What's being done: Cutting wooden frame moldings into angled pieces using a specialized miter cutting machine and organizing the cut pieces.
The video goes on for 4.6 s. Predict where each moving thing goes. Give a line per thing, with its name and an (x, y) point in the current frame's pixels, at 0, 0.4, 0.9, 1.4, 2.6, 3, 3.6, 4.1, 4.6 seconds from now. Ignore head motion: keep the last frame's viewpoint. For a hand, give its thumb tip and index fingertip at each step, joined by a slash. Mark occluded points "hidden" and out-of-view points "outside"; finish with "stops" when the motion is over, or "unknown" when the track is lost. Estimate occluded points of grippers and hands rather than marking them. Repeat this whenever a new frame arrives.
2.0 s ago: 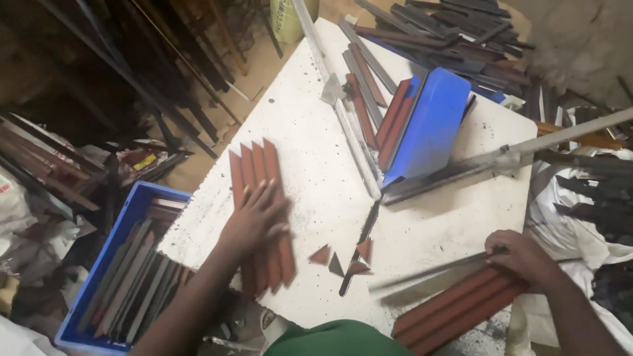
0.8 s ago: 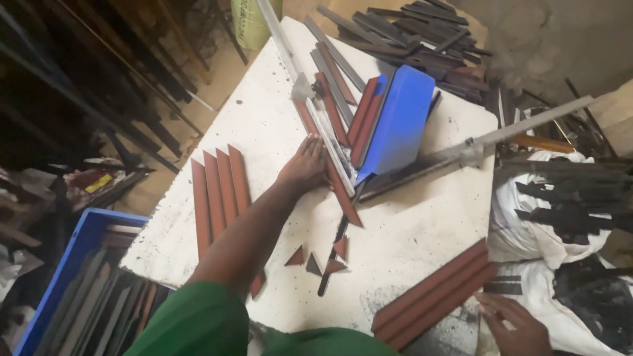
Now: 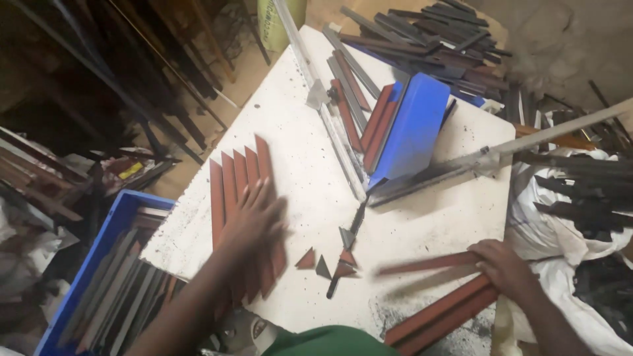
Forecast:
short red-brown molding piece: (271, 206) (250, 195) stops
short red-brown molding piece: (431, 264) (333, 191) (337, 166) (333, 157) (264, 202) stops
short red-brown molding piece: (439, 309) (439, 309) (439, 309) (439, 309) (333, 175) (336, 159) (331, 156) (277, 192) (271, 198)
short red-brown molding piece: (446, 320) (446, 320) (446, 320) (446, 320) hidden (445, 300) (446, 308) (421, 239) (335, 186)
left hand: (287, 225)/(285, 198) (340, 210)/(330, 186) (339, 198)/(331, 153) (342, 189)/(334, 145) (329, 185)/(328, 163) (339, 188)/(334, 143) (341, 182)/(332, 141) (292, 217)/(291, 191) (337, 188)/(330, 167)
right hand: (480, 266)/(472, 247) (379, 253)/(382, 237) unknown

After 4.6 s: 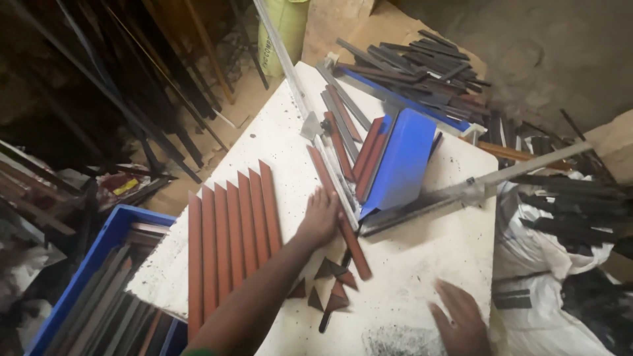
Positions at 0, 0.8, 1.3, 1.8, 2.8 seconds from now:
short red-brown molding piece: (195, 265) (195, 265) (195, 265) (146, 300) hidden
short red-brown molding piece: (209, 259) (209, 259) (209, 259) (157, 297) hidden
short red-brown molding piece: (339, 214) (338, 189) (320, 198) (273, 222) hidden
left hand: (340, 214)/(333, 192) (342, 212)/(330, 162) (340, 213)/(324, 180) (222, 237)/(218, 223) outside
right hand: (433, 309)/(436, 293) (513, 349)/(529, 330) unknown

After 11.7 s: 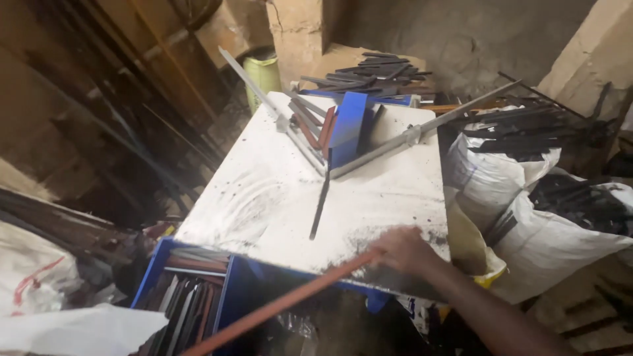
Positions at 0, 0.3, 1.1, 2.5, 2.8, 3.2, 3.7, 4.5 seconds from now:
long red-brown molding strip: (282, 303) (283, 242) (310, 210) (250, 231) (266, 237) (308, 217) (308, 217) (246, 227)
short red-brown molding piece: hidden hidden hidden (342, 145) (351, 164) (352, 151) stops
right hand: (376, 264)/(375, 248) (364, 202)/(371, 181) (361, 184)/(376, 181) (354, 192)/(371, 169) (366, 215)/(380, 201) (352, 198)/(363, 188) (354, 190)/(372, 174) (344, 206)/(357, 186)

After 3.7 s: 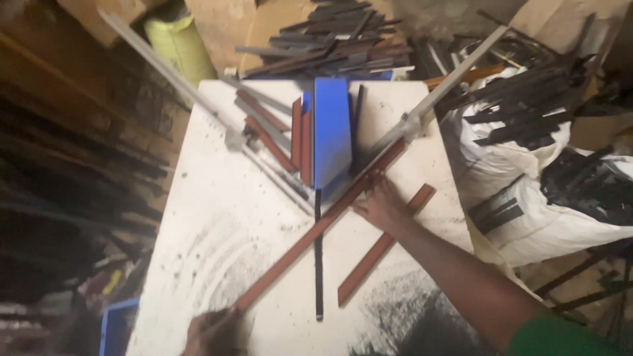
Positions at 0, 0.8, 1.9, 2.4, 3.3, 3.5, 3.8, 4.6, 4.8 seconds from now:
long red-brown molding strip: (297, 251) (220, 313) (296, 248) (258, 272) (285, 273) (296, 246) (292, 247) (222, 310) (219, 318)
short red-brown molding piece: hidden (359, 222) (392, 254) stops
short red-brown molding piece: hidden hidden hidden hidden hidden hidden hidden (363, 193) (377, 241)
right hand: (350, 206)/(368, 178) (346, 242)/(356, 205) (353, 206)/(371, 178) (349, 198)/(371, 179) (337, 245)/(345, 216) (357, 206)/(365, 181) (351, 205)/(368, 176) (348, 218)/(364, 183) (360, 261)/(371, 225)

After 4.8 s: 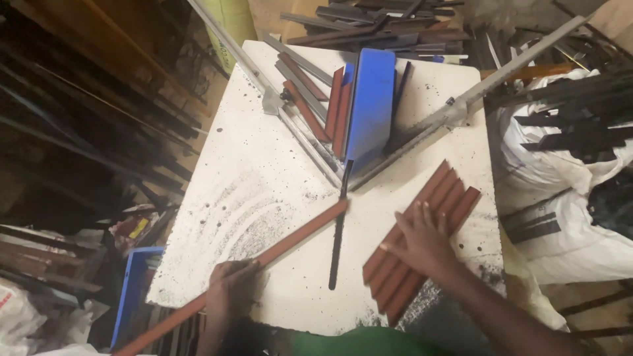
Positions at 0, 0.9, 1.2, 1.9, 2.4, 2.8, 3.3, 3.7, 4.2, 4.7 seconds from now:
long red-brown molding strip: (237, 276) (313, 224) (296, 233) (240, 269) (316, 242) (314, 228) (288, 235) (243, 266) (315, 255) (317, 229)
short red-brown molding piece: (405, 222) (421, 225) stops
short red-brown molding piece: hidden hidden hidden (394, 217) (414, 225) stops
short red-brown molding piece: hidden hidden hidden hidden hidden hidden hidden (393, 188) (406, 222) (406, 222)
left hand: (257, 270)/(263, 267) (249, 294)/(250, 270) (248, 281)/(253, 265) (245, 270)/(252, 264) (313, 254)/(316, 244) (248, 287)/(251, 270) (256, 268)/(256, 256) (254, 270)/(256, 260) (324, 248)/(322, 237) (258, 284)/(260, 269)
right hand: (381, 243)/(396, 209) (385, 186)/(406, 164) (376, 185)/(407, 158) (381, 228)/(390, 201) (363, 223)/(379, 193) (378, 193)/(399, 166) (374, 182)/(402, 156) (376, 214)/(383, 181) (355, 246)/(369, 214) (388, 187)/(406, 168)

